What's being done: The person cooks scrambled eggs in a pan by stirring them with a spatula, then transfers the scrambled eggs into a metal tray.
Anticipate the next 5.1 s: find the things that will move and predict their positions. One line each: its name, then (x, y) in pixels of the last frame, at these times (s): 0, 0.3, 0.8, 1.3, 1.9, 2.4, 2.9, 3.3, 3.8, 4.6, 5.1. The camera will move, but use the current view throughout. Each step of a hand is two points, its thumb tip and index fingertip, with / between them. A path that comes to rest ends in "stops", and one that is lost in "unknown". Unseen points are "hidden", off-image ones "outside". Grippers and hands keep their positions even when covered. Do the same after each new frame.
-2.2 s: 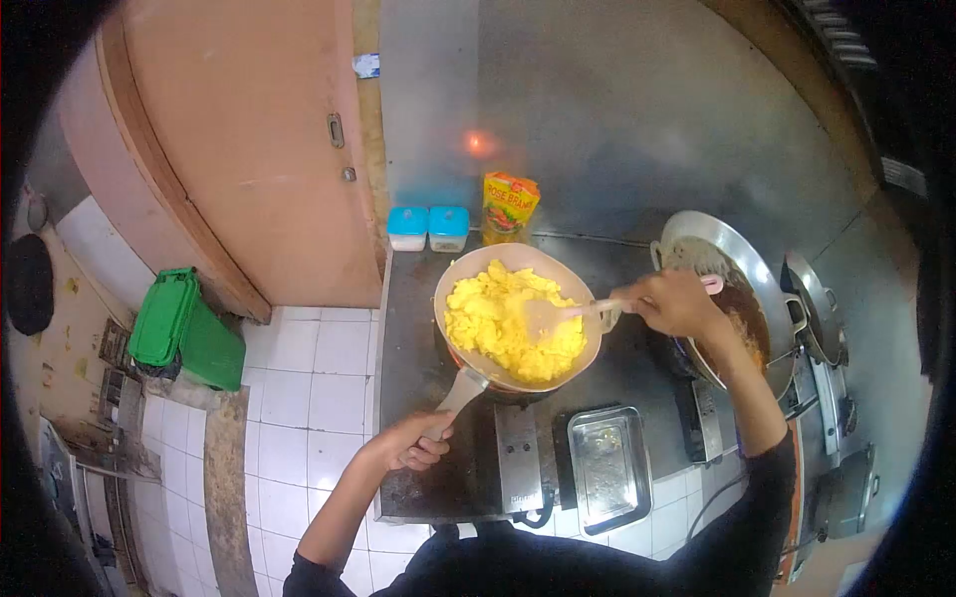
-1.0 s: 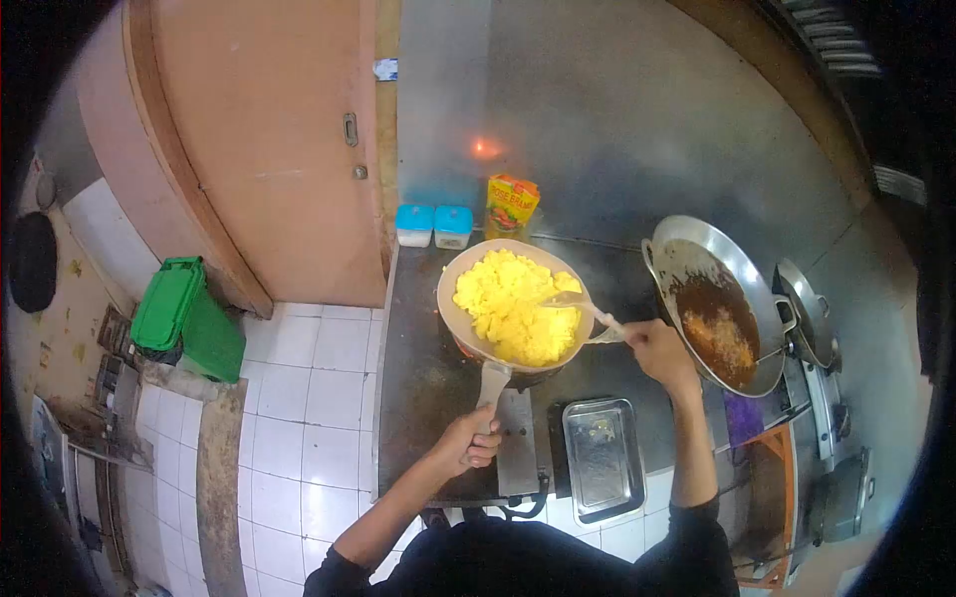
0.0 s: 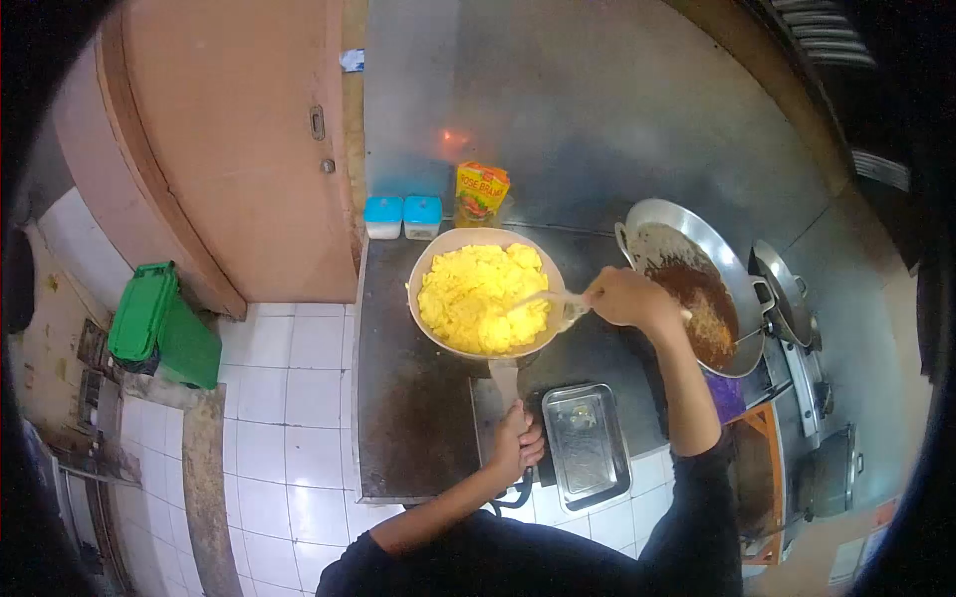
beige spatula with pink handle: (577, 301) (560, 328) (566, 274) (564, 306) (558, 276) (510, 235) (579, 265) (546, 280) (558, 319) (544, 307) (581, 270)
yellow scrambled eggs: (482, 298) (480, 297) (475, 298) (474, 299) (475, 302) (481, 307) (479, 299) (480, 305) (474, 307) (471, 291) (468, 286)
left hand: (517, 402)/(529, 423) (529, 399)/(544, 417) (509, 403)/(519, 424) (510, 405)/(520, 425) (509, 402)/(520, 422) (480, 400)/(484, 422) (497, 405)/(506, 426) (504, 402)/(509, 426) (491, 400)/(496, 425) (495, 402)/(501, 426) (505, 403)/(511, 427)
right hand: (583, 300)/(592, 298) (563, 335)/(570, 333) (579, 279)/(570, 271) (587, 321)/(573, 302) (565, 284)/(557, 264) (517, 241)/(506, 245) (599, 278)/(592, 268) (539, 285)/(541, 282) (584, 333)/(565, 308) (536, 309)/(538, 299) (584, 273)/(590, 269)

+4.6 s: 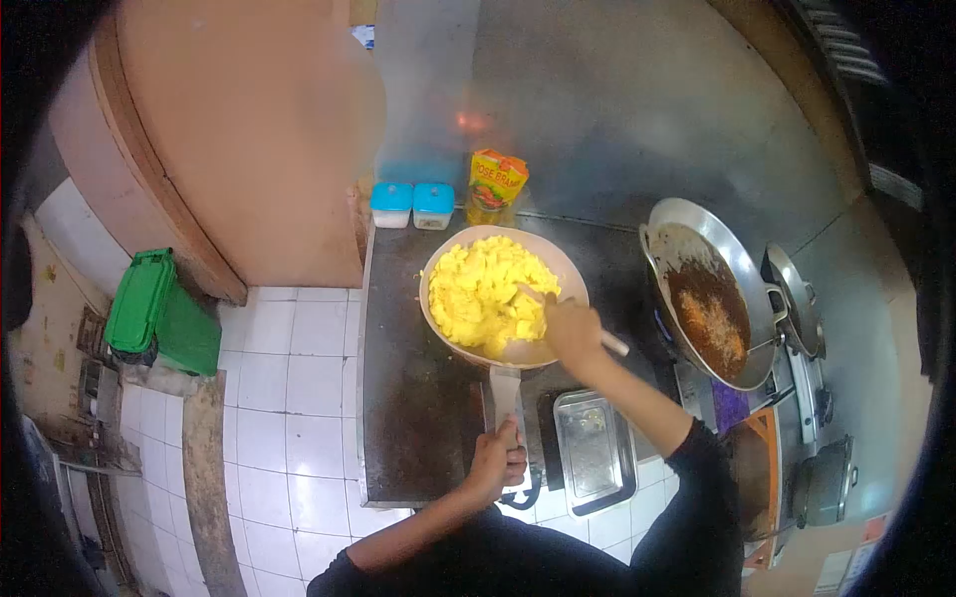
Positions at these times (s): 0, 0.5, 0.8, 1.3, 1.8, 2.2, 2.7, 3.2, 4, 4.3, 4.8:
beige spatula with pink handle: (565, 315) (611, 283) (594, 222) (544, 206) (566, 236) (591, 252) (559, 306) (541, 332) (571, 280) (551, 259) (599, 295)
left hand: (513, 418)/(517, 442) (522, 417)/(526, 441) (521, 418)/(526, 440) (520, 417)/(527, 440) (523, 425)/(531, 442) (521, 424)/(530, 444) (519, 416)/(527, 439) (518, 423)/(524, 445) (531, 414)/(539, 437) (523, 416)/(525, 440) (488, 416)/(516, 442)
right hand: (557, 317)/(559, 305) (614, 287)/(621, 282) (596, 226)/(598, 223) (545, 213)/(546, 209) (566, 234)/(568, 227) (592, 255)/(597, 251) (577, 298)/(585, 308) (545, 332)/(551, 338) (580, 285)/(581, 282) (545, 265)/(542, 255) (597, 308)/(588, 291)

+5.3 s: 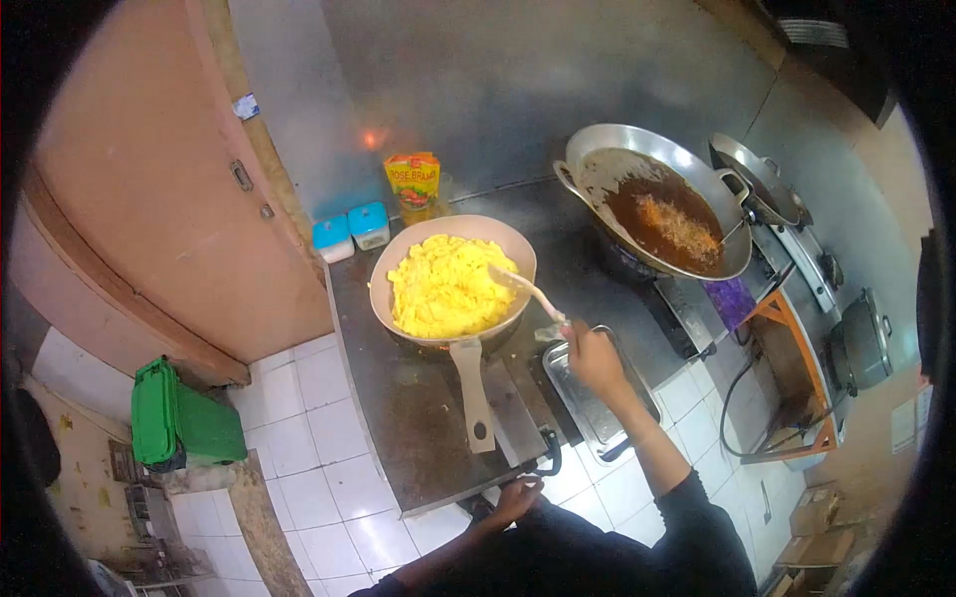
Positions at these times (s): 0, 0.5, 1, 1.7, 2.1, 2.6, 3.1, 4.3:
beige frying pan: (453, 281) (453, 281) (453, 281) (457, 285) (498, 326) (611, 418) (601, 403) (612, 368)
beige spatula with pink handle: (553, 313) (564, 308) (624, 330) (668, 361) (680, 392) (704, 398) (636, 361) (658, 384)
yellow scrambled eggs: (451, 287) (451, 287) (451, 287) (460, 288) (500, 327) (620, 416) (608, 400) (604, 369)
left hand: (541, 486)/(541, 486) (536, 468)/(532, 480) (505, 452)/(528, 453) (476, 378)/(467, 380) (508, 485)/(499, 466) (634, 503)/(620, 499) (635, 485)/(623, 481) (669, 397)/(663, 401)
right hand: (568, 326)/(576, 334) (583, 327)/(587, 336) (637, 338)/(631, 353) (682, 375)/(668, 393) (691, 405)/(679, 420) (715, 419)/(707, 426) (641, 382)/(642, 378) (669, 399)/(660, 380)

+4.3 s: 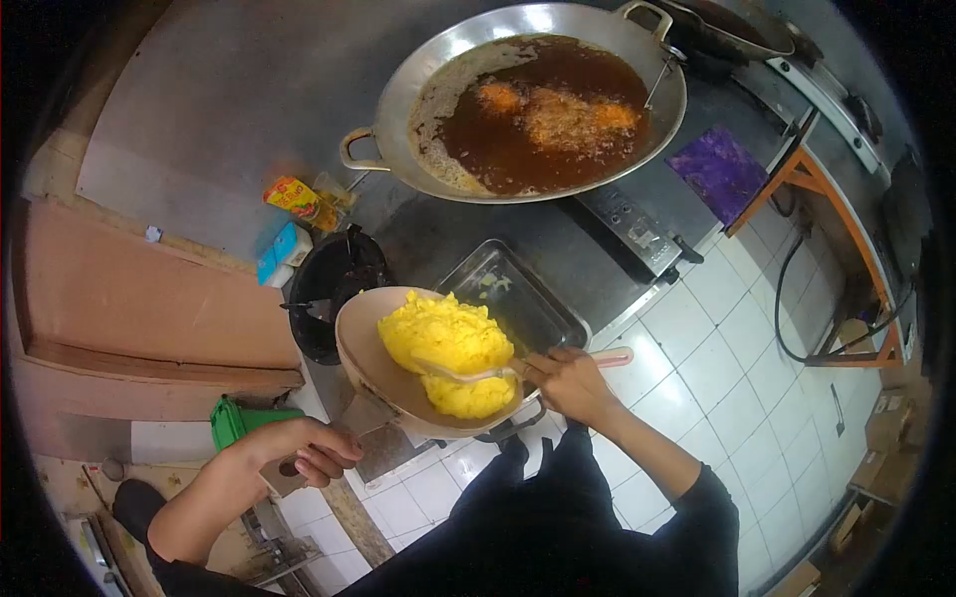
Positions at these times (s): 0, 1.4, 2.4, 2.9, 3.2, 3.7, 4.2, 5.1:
beige frying pan: (430, 363) (426, 374) (410, 365) (406, 371) (408, 375) (414, 368) (420, 363) (409, 359)
beige spatula with pink handle: (517, 369) (490, 354) (515, 401) (551, 358) (576, 338) (575, 328) (513, 357) (542, 331)
yellow scrambled eggs: (453, 352) (469, 344) (468, 338) (467, 333) (469, 337) (476, 334) (488, 324) (495, 328)
left hand: (353, 450)/(355, 451) (363, 466)/(347, 467) (351, 459)/(337, 465) (347, 459)/(335, 462) (347, 462)/(335, 467) (351, 461)/(351, 464) (359, 454)/(354, 458) (352, 463)/(348, 465)
right hand: (544, 385)/(517, 363) (502, 374)/(486, 349) (541, 417)/(509, 400) (572, 372)/(553, 351) (599, 353)/(584, 337) (587, 346)/(571, 320) (528, 373)/(510, 346) (566, 350)/(553, 325)

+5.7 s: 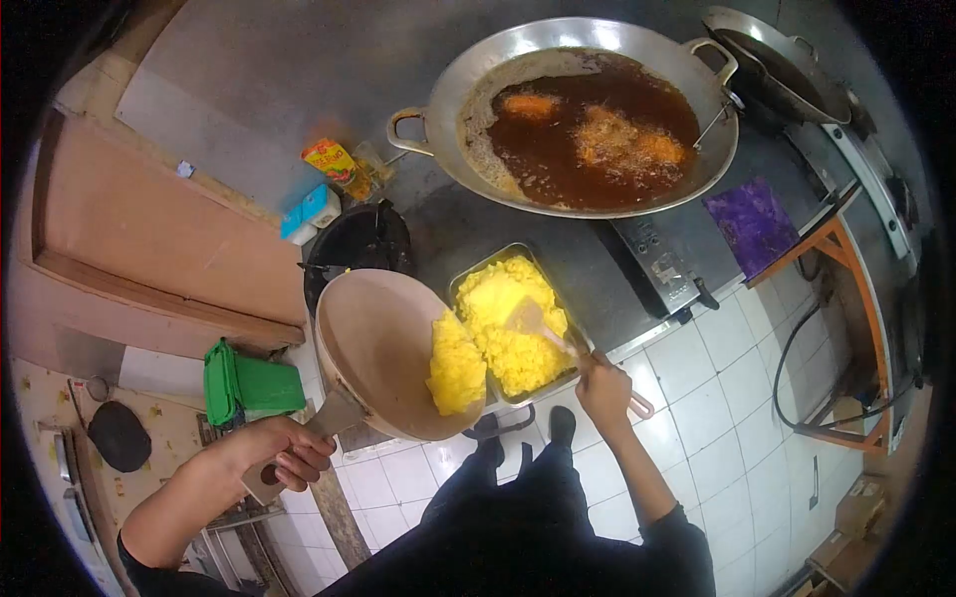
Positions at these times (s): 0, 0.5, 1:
beige spatula with pink handle: (574, 354) (521, 405) (532, 389)
right hand: (586, 375)/(583, 350) (549, 417)/(525, 397) (553, 406)/(535, 379)

